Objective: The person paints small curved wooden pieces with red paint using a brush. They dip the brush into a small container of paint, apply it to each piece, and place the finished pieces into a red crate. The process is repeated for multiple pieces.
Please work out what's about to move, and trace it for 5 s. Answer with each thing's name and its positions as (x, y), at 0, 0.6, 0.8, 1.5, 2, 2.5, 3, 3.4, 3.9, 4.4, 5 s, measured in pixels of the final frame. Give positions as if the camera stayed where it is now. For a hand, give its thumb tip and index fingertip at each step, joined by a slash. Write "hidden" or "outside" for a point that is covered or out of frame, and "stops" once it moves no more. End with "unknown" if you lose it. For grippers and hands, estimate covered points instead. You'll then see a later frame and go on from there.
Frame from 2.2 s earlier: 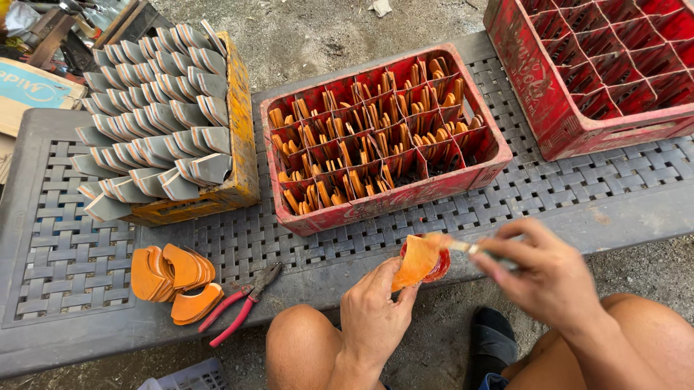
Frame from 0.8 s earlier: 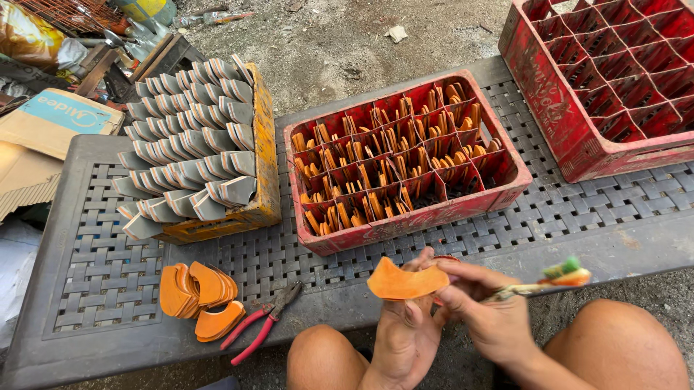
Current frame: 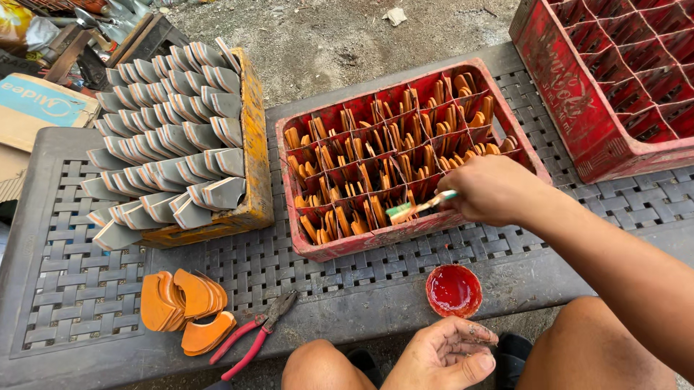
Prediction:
green and white toothbrush: (423, 206) (410, 197) (418, 177) (417, 183) (427, 201) (420, 195) (417, 201) (431, 188) (362, 240) (168, 278) (189, 270)
curved orange wooden pieces: (433, 240) (444, 202) (444, 197) (438, 201) (439, 203) stops
curved orange wooden pieces: (195, 292) (195, 292) (195, 292) (195, 292) (195, 292) (195, 292) (195, 292) (195, 292) (195, 292) (193, 304) (217, 294)
left hand: (487, 362)/(484, 339) (489, 364)/(485, 341) (488, 366)/(485, 342) (488, 369)/(485, 343) (492, 377)/(489, 350) (491, 379)/(488, 352) (490, 377)/(486, 350) (489, 379)/(486, 351) outside/(478, 355) outside/(437, 373) (418, 383)/(409, 366)
right hand: (453, 204)/(450, 199) (460, 186)/(454, 184) (462, 183)/(451, 176) (448, 194)/(448, 179) (449, 205)/(438, 191) (456, 195)/(447, 183) (457, 192)/(446, 180) (470, 184)/(455, 173) (374, 242)/(364, 229) (180, 297)/(206, 278) (205, 297)/(224, 279)

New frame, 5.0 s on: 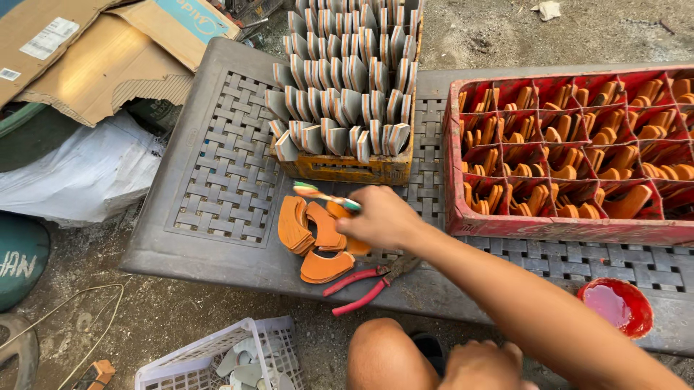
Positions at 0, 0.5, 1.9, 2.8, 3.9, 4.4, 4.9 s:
green and white toothbrush: (327, 197) (683, 273) outside (663, 297) outside (627, 332) (671, 313)
curved orange wooden pieces: (349, 227) (598, 289) (690, 310) (567, 237) (576, 244) (573, 241) (574, 254)
left hand: (529, 374)/(512, 355) (579, 305)/(589, 307) (690, 357)/(677, 327) (570, 278)/(554, 259) (578, 284)/(562, 268) (574, 281)/(556, 263) (561, 269)/(549, 248)
right hand: (341, 226)/(353, 216) (624, 284)/(580, 258) outside/(664, 256) (689, 333)/(693, 313) outside (660, 356)/(649, 341) outside

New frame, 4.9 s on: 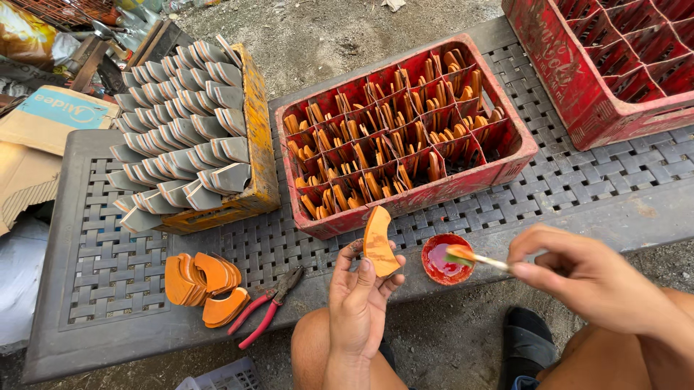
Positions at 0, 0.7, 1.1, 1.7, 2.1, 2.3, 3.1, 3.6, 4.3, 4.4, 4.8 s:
green and white toothbrush: (488, 261) (475, 247) (469, 270) (500, 214) (463, 247) (453, 281) (490, 232) (464, 280) (482, 251) (487, 241) (489, 239)
curved orange wooden pieces: (378, 243) (416, 256) (417, 257) (418, 268) (425, 258) (422, 257) (437, 260) (432, 262) (426, 259) stops
left hand: (367, 260)/(368, 242) (397, 277)/(403, 255) (398, 281)/(404, 256) (417, 298)/(413, 269) (433, 285)/(391, 237) (433, 285)/(385, 237) (437, 293)/(406, 250) (437, 291)/(396, 247) stops
right hand: (520, 273)/(514, 266) (473, 259)/(466, 240) (467, 278)/(459, 255) (504, 227)/(506, 206) (482, 263)/(483, 246) (474, 294)/(463, 276) (505, 247)/(503, 231) (484, 294)/(478, 277) (492, 263)/(486, 245) (503, 253)/(501, 240) (511, 247)/(513, 246)

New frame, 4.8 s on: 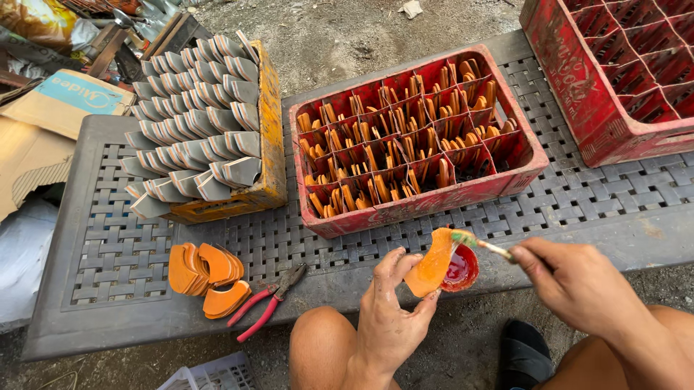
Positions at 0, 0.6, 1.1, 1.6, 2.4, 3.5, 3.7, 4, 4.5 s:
green and white toothbrush: (493, 248) (482, 277) (555, 265) (513, 312) (469, 263) (495, 261) (476, 257) (479, 256) (498, 230)
curved orange wooden pieces: (432, 264) (431, 267) (433, 279) (441, 282) (436, 298) (443, 303) (431, 299) (433, 297) (433, 290)
left hand: (436, 294)/(398, 250) (437, 295)/(398, 251) (428, 307)/(404, 248) (436, 312)/(403, 241) (434, 321)/(463, 315) (440, 330)/(464, 320) (430, 328)/(456, 317) (432, 326)/(458, 315) (446, 316)/(455, 296)
right hand: (515, 257)/(517, 256) (486, 289)/(490, 273) (502, 274)/(509, 233) (477, 308)/(467, 254) (493, 269)/(489, 263) (513, 265)/(507, 251) (507, 273)/(504, 255) (507, 271)/(507, 255) (516, 242)/(520, 222)

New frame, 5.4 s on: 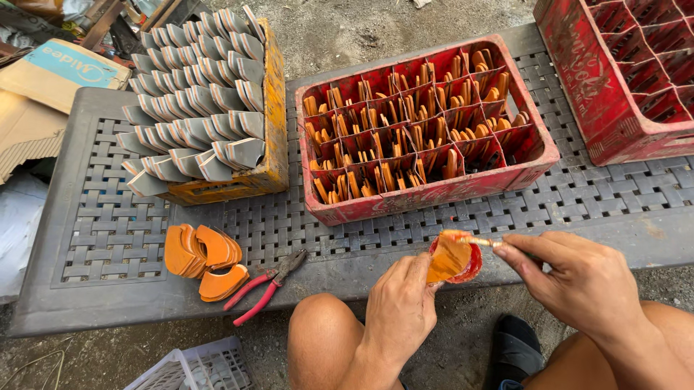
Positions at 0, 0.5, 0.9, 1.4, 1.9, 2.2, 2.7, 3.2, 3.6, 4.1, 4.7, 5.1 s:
green and white toothbrush: (485, 242) (487, 263) (494, 234) (485, 260) (584, 267) (529, 279) (534, 267) (545, 119) (460, 137) (437, 164) (433, 168) (454, 149)
curved orange wooden pieces: (448, 258) (452, 260) (447, 256) (437, 254) (435, 249) (412, 253) (406, 254) (460, 155) (444, 169) (440, 174) (439, 178) (455, 167)
left hand: (433, 285)/(428, 255) (432, 287)/(431, 257) (430, 285)/(425, 256) (424, 282)/(418, 252) (440, 279)/(443, 242) (418, 275)/(433, 239) (411, 271)/(429, 232) (474, 309)/(485, 285) (467, 313)/(481, 299) (472, 317)/(486, 305) (467, 315)/(480, 305) (470, 320)/(483, 307)
right hand: (502, 250)/(511, 238) (498, 267)/(504, 255) (510, 245)/(519, 234) (498, 268)/(500, 251) (499, 279)/(502, 244) (448, 292)/(451, 261) (447, 269)/(448, 243) (492, 161)/(490, 143) (451, 166)/(455, 157) (439, 175)/(438, 161) (452, 180)/(443, 162) (446, 176)/(456, 157)

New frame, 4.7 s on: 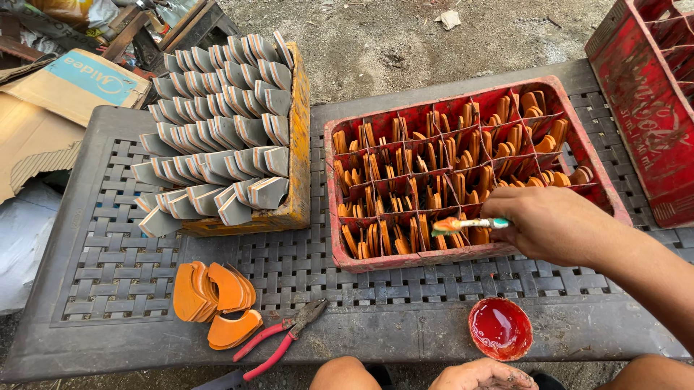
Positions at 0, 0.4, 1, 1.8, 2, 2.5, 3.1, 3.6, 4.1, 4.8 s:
green and white toothbrush: (472, 223) (503, 210) (206, 280) (267, 250) (404, 269) (545, 272) (549, 304) (576, 313) (584, 321) (599, 307)
curved orange wooden pieces: (478, 234) (498, 223) stops
curved orange wooden pieces: (229, 286) (229, 286) (231, 295) (289, 292) (401, 312) (477, 325) (497, 331) (506, 335) (513, 348) (521, 348)
left hand: (505, 387)/(519, 376) outside/(523, 379) outside/(455, 383) outside outside/(352, 375) (467, 360)/(466, 337) (514, 368)/(504, 343) (524, 388)/(496, 356) outside/(519, 350) outside
right hand: (495, 239)/(484, 217) (493, 241)/(503, 218) (218, 301)/(236, 284) (266, 305)/(280, 295) (379, 324)/(383, 305) (494, 319)/(498, 292) (515, 339)/(511, 286) (535, 347)/(520, 291) (558, 360)/(526, 298) (562, 337)/(532, 299)

